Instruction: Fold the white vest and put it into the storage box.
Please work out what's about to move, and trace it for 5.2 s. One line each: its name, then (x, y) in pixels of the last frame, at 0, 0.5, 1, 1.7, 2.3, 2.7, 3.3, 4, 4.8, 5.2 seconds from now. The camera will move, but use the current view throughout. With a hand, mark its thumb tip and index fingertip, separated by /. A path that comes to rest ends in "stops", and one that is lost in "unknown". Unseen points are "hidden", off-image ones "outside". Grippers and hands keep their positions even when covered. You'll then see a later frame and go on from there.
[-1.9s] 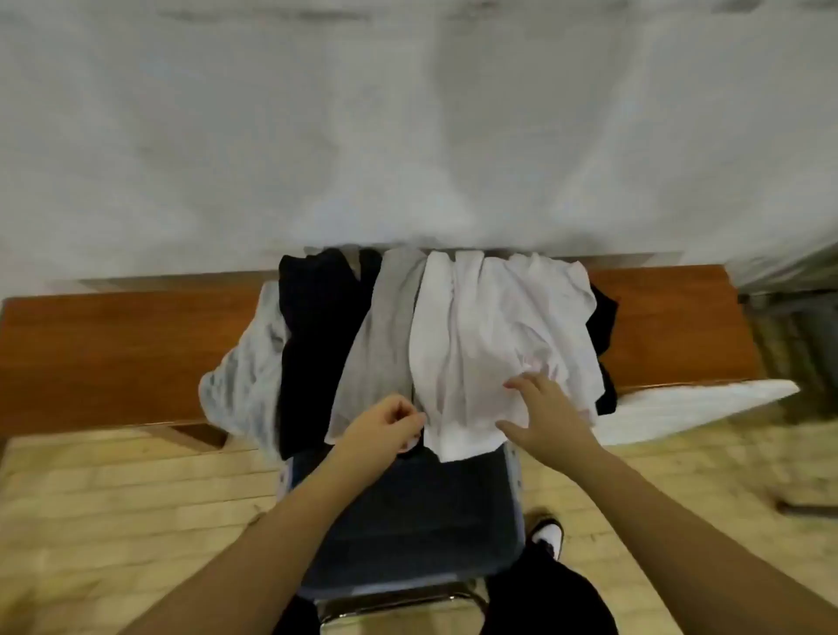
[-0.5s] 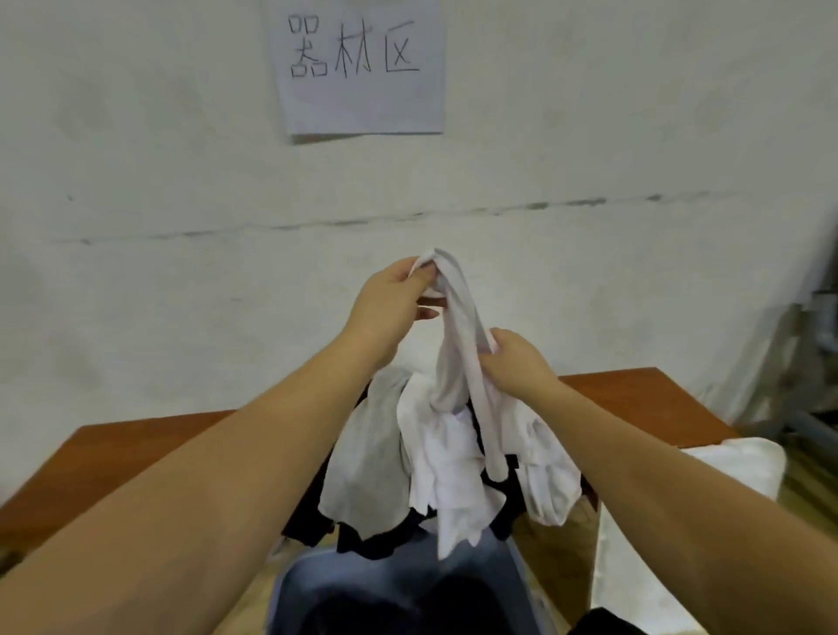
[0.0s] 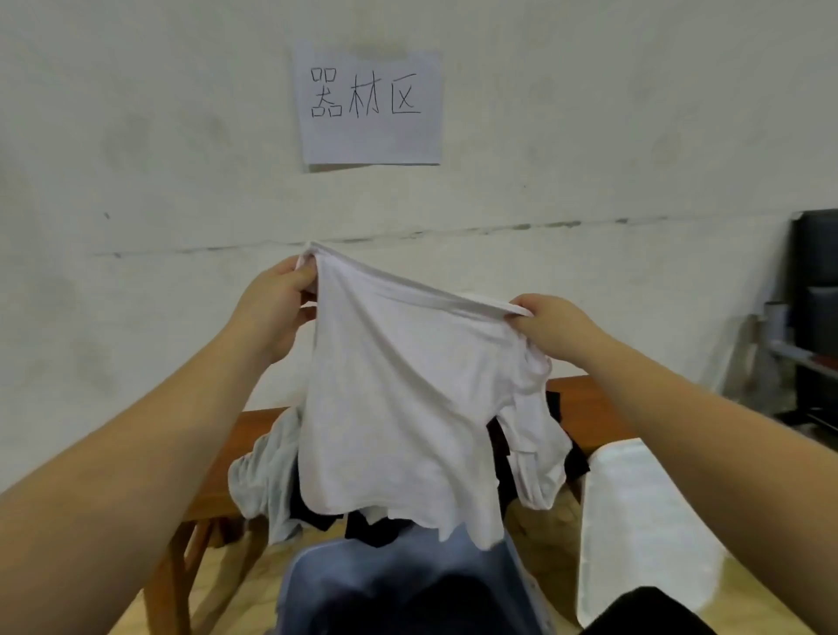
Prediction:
white vest: (403, 399) (404, 472) (427, 461) (393, 477) (398, 453) (400, 469) (395, 477) (404, 456) (365, 500) (366, 494)
left hand: (322, 263)/(336, 274) (333, 347)/(340, 364) (381, 404)/(378, 405) (325, 354)/(347, 350) (301, 308)/(308, 312) (334, 321)/(348, 328) (322, 334)/(322, 330) (360, 300)/(368, 295) (322, 335)/(334, 339) (291, 336)/(307, 334)
right hand: (513, 315)/(506, 325) (450, 313)/(435, 296) (447, 314)/(439, 292) (467, 329)/(459, 316) (470, 351)/(456, 331) (462, 363)/(466, 377) (466, 320)/(462, 328) (414, 297)/(416, 285) (392, 532)/(395, 522) (435, 508)/(441, 504)

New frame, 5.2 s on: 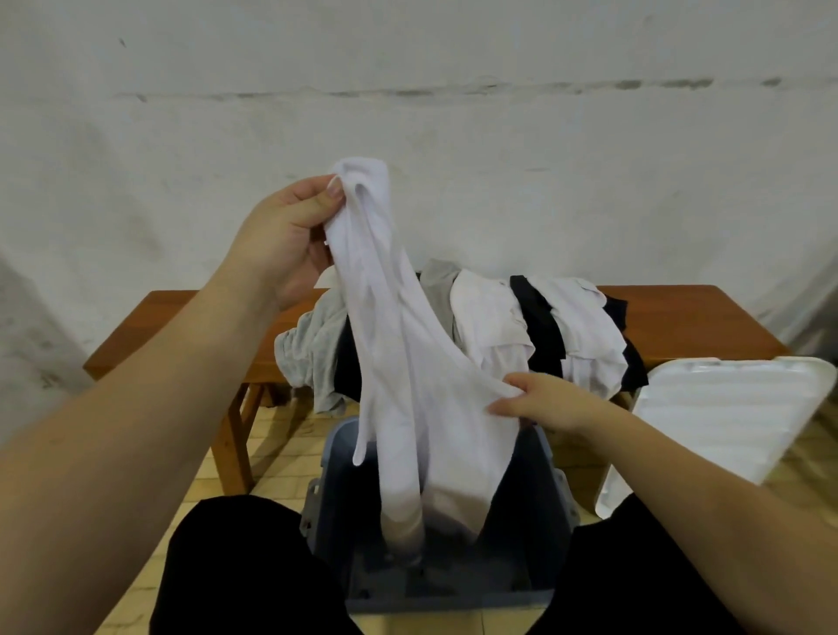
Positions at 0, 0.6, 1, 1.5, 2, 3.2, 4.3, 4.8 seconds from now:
white vest: (416, 380) (427, 381) (446, 396) (473, 376) (436, 400) (440, 391) (456, 415) (456, 362)
left hand: (341, 189)/(360, 188) (397, 191)/(408, 193) (441, 304)/(407, 279) (413, 368)/(415, 367) (321, 288)/(330, 290) (289, 310)/(290, 319) (394, 152)/(393, 177) (484, 181)/(488, 194)
right hand: (488, 402)/(493, 399) (446, 349)/(444, 324) (474, 296)/(460, 288) (514, 275)/(496, 271) (578, 296)/(573, 297) (603, 314)/(601, 321) (498, 201)/(490, 196) (455, 217)/(473, 206)

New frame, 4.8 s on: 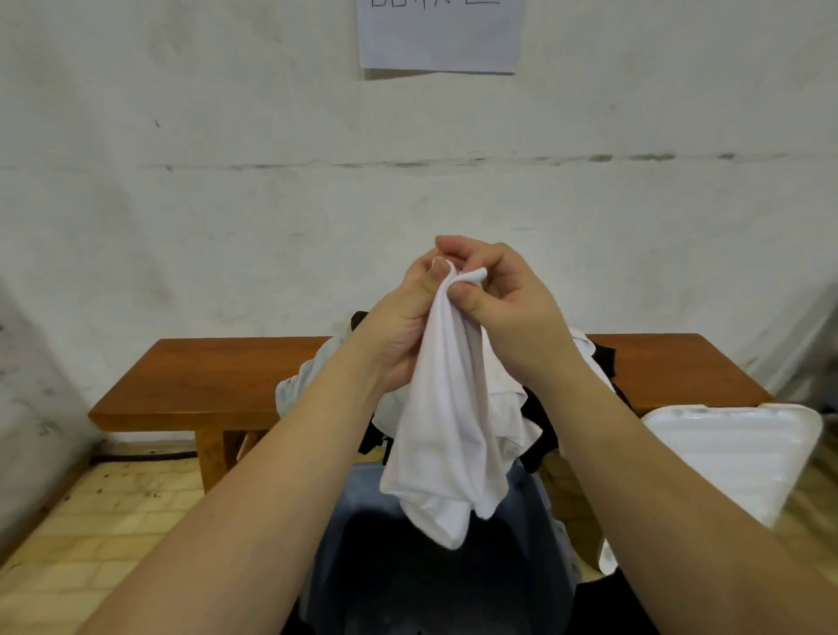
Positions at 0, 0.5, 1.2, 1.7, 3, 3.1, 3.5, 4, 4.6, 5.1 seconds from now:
white vest: (445, 412) (443, 424) (441, 410) (438, 349) (433, 384) (433, 387) (434, 392) (436, 395) (427, 390) (430, 388)
left hand: (465, 260)/(473, 262) (395, 286)/(398, 301) (360, 326)/(368, 335) (359, 253)/(370, 259) (376, 418)/(389, 412) (370, 428)/(386, 424) (395, 409)/(386, 415) (386, 426)/(384, 431) (388, 416)/(411, 446) (391, 409)/(400, 420)
right hand: (443, 286)/(457, 279) (443, 297)/(455, 288) (515, 331)/(519, 333) (518, 247)/(527, 256) (496, 444)/(487, 436) (492, 445)/(487, 436) (476, 414)/(486, 418) (471, 420)/(474, 422) (465, 390)/(469, 391) (470, 378)/(470, 380)

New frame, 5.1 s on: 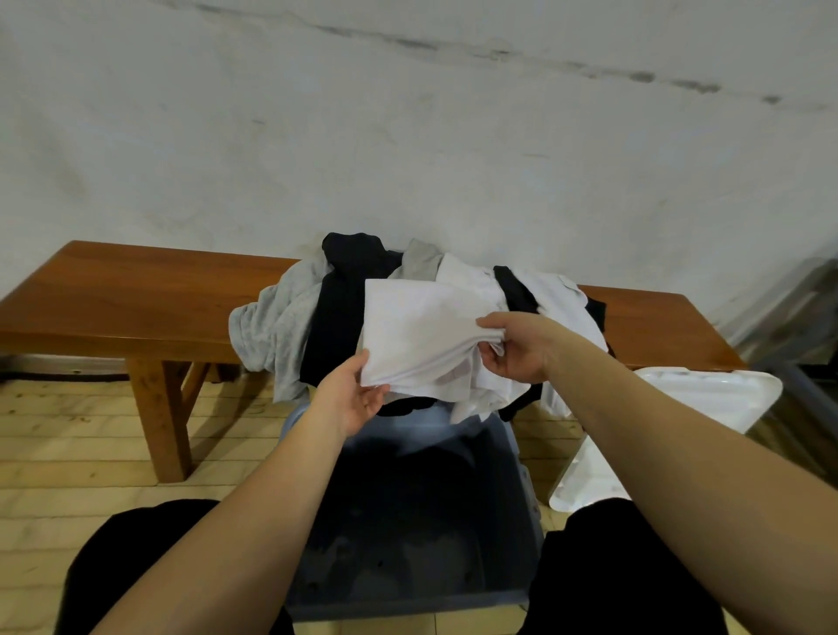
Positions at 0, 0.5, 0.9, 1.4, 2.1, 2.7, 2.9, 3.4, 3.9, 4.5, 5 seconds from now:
white vest: (426, 334) (417, 342) (420, 341) (438, 390) (375, 495) (356, 541) (356, 543) (351, 552) (363, 538) stops
white vest: (477, 285) (477, 285) (477, 285) (477, 285) (477, 285) (477, 285) (477, 285) (477, 285) (477, 285) (477, 285) (480, 313)
left hand: (373, 353)/(381, 365) (362, 360)/(362, 364) (373, 348)/(382, 341) (375, 350)/(379, 355) (339, 483)/(331, 488) (320, 556)/(312, 563) (328, 557)/(325, 547) (322, 586)/(318, 585) (359, 495)/(353, 501) (440, 387)/(440, 375) (438, 368)/(438, 374)
right hand: (472, 326)/(471, 328) (455, 382)/(455, 379) (451, 379)/(446, 372) (495, 393)/(493, 400) (416, 481)/(406, 485) (404, 554)/(404, 559) (399, 550)/(394, 543) (391, 566)/(390, 552) (413, 496)/(410, 503) (478, 368)/(474, 349) (477, 351)/(484, 332)

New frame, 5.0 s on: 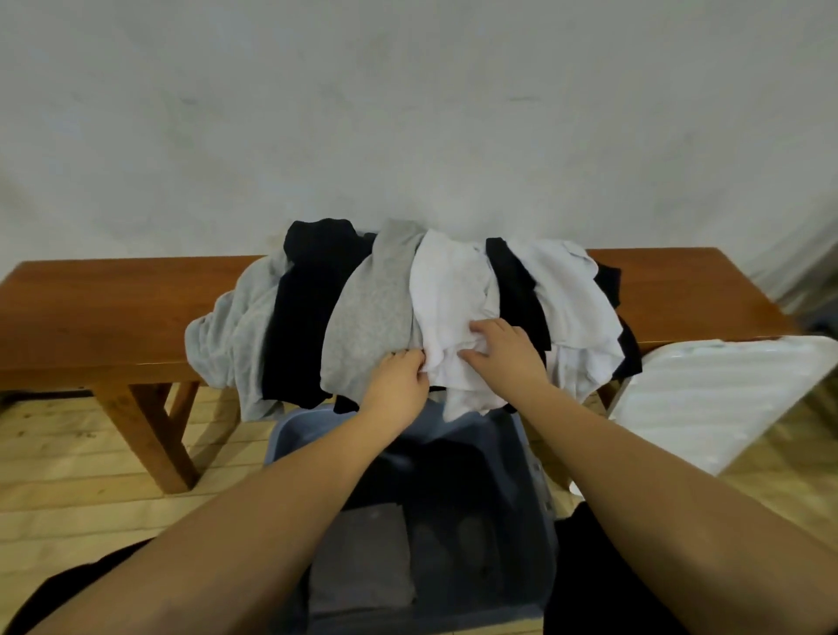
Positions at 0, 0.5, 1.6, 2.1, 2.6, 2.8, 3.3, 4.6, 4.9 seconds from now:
white vest: (456, 308) (459, 326) (356, 251) (351, 343) (367, 249) (365, 255) (268, 217) (336, 366) (313, 354)
left hand: (419, 370)/(419, 378) (408, 276)/(409, 298) outside outside (365, 184)/(392, 230) outside unknown
right hand: (463, 347)/(472, 322) (492, 275)/(488, 279) outside unknown

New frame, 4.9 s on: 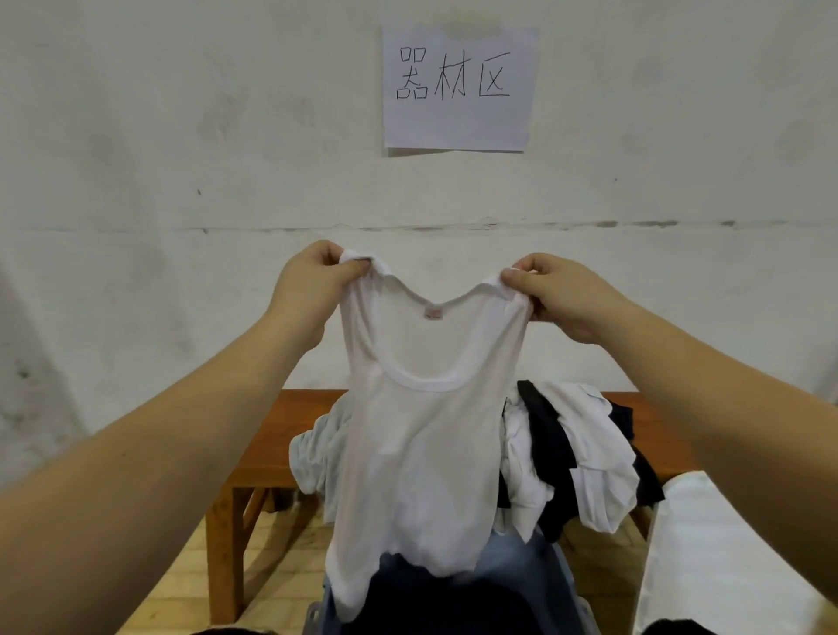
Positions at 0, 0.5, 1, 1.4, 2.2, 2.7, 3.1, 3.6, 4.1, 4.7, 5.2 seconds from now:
white vest: (426, 432) (428, 448) (435, 454) (439, 464) (410, 491) (433, 465) (456, 475) (463, 464) (453, 491) (441, 494) (443, 481)
left hand: (364, 260)/(353, 269) (342, 265)/(335, 267) (372, 264)/(378, 258) (438, 304)/(444, 300) (367, 284)/(375, 281) (400, 294)/(400, 293) (416, 301)/(410, 307) (421, 463)/(419, 458) (344, 379)/(350, 387) (280, 384)/(279, 380) (308, 402)/(311, 391)
right hand: (501, 273)/(508, 283) (515, 287)/(494, 266) (491, 263)/(500, 268) (439, 281)/(436, 289) (472, 493)/(483, 491) (468, 418)/(454, 394) (455, 385)/(444, 381) (507, 352)/(491, 350) (566, 386)/(558, 392) (585, 398)/(583, 402) (598, 408)/(588, 391)

